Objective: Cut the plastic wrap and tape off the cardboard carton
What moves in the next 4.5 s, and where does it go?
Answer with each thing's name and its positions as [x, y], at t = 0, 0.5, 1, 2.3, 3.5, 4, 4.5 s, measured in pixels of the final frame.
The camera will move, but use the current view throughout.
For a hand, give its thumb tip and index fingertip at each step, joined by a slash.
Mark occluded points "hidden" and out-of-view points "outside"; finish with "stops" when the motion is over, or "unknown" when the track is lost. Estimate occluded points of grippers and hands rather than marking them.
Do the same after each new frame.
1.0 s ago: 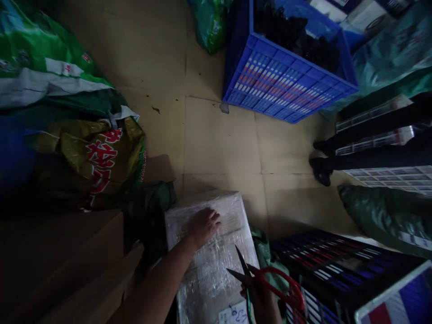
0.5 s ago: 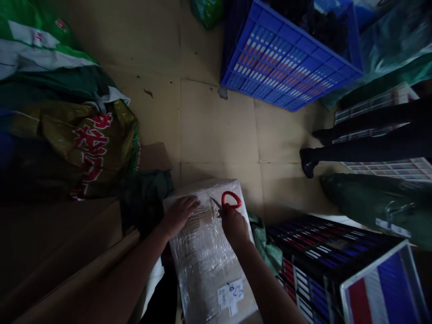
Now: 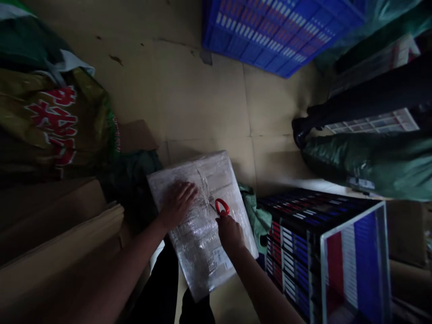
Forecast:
red and green handled scissors: [221, 212] [239, 284] hidden hidden [222, 223] [237, 300] hidden
left hand: [191, 204]/[198, 192] [211, 258]/[219, 248] [222, 287]/[230, 276] [156, 281]/[162, 264] [178, 273]/[189, 260] [215, 251]/[223, 243] [217, 250]/[223, 241]
right hand: [220, 219]/[220, 221] [239, 288]/[235, 281] unknown

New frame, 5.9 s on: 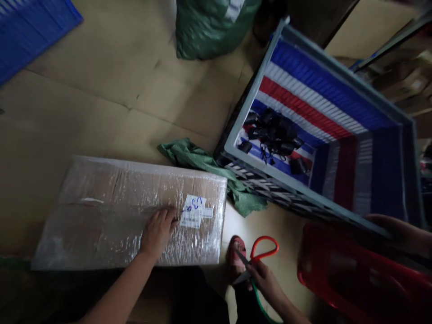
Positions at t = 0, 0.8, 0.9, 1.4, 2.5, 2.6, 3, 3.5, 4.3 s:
red and green handled scissors: [255, 267] [208, 208] [205, 193] [199, 186] [208, 226] [191, 225] [264, 235] [268, 245] [225, 224]
clear plastic wrap: [132, 214] [132, 214] [132, 214] [117, 223] [128, 225] [124, 225] [121, 222] [134, 221] [149, 223]
left hand: [176, 220]/[175, 210] [166, 219]/[177, 210] [169, 220]/[177, 213] [177, 227]/[179, 232] [176, 252]/[177, 255] [175, 254]/[177, 257] [185, 249]/[177, 250] [214, 257]/[209, 241] [213, 249]/[212, 254]
right hand: [245, 266]/[246, 276] [197, 191]/[197, 199] [194, 185]/[196, 192] [192, 178]/[198, 182] [212, 231]/[210, 228] [205, 229]/[202, 226] [275, 240]/[267, 239] [268, 249]/[266, 248] [227, 231]/[226, 226]

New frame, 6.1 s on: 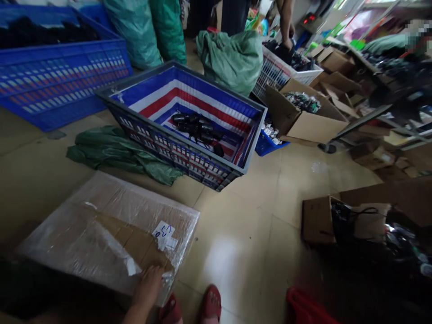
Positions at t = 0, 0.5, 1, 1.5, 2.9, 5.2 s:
red and green handled scissors: hidden hidden [199, 278] [189, 246] [135, 244] hidden
clear plastic wrap: [115, 236] [115, 237] [115, 238] [114, 237] [111, 249] [76, 242]

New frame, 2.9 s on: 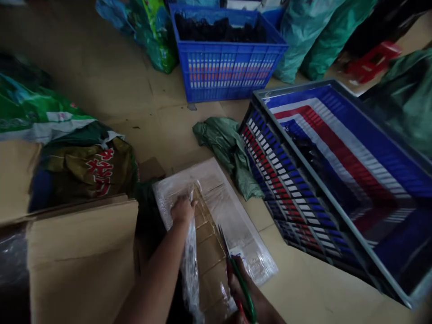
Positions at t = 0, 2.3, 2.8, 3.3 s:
red and green handled scissors: [234, 272] hidden [190, 183] [195, 168]
clear plastic wrap: [199, 238] [186, 214] [184, 213] [185, 208]
left hand: [196, 202]/[189, 203] [182, 175]/[184, 178] [175, 171]/[175, 174] [174, 169]/[174, 175]

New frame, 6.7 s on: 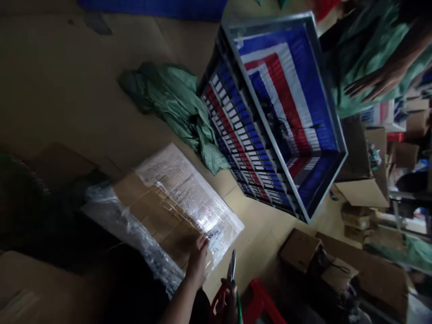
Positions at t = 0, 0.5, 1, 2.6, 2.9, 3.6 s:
red and green handled scissors: [230, 288] [232, 313] [223, 305] [224, 302] [227, 305] [233, 288]
clear plastic wrap: [177, 205] [206, 209] [229, 229] hidden hidden [247, 237]
left hand: [207, 239]/[205, 235] [223, 243]/[221, 238] [226, 255]/[230, 256] unknown
right hand: [221, 282]/[213, 283] [235, 312]/[223, 304] [232, 313]/[213, 289] [233, 312]/[213, 295] [237, 312]/[215, 296] [243, 296]/[223, 279]

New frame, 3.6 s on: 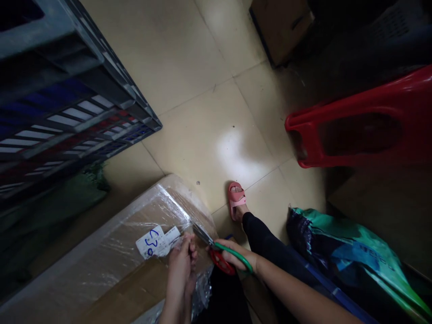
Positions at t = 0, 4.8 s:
clear plastic wrap: [118, 257] [60, 287]
left hand: [195, 233]/[193, 236] outside

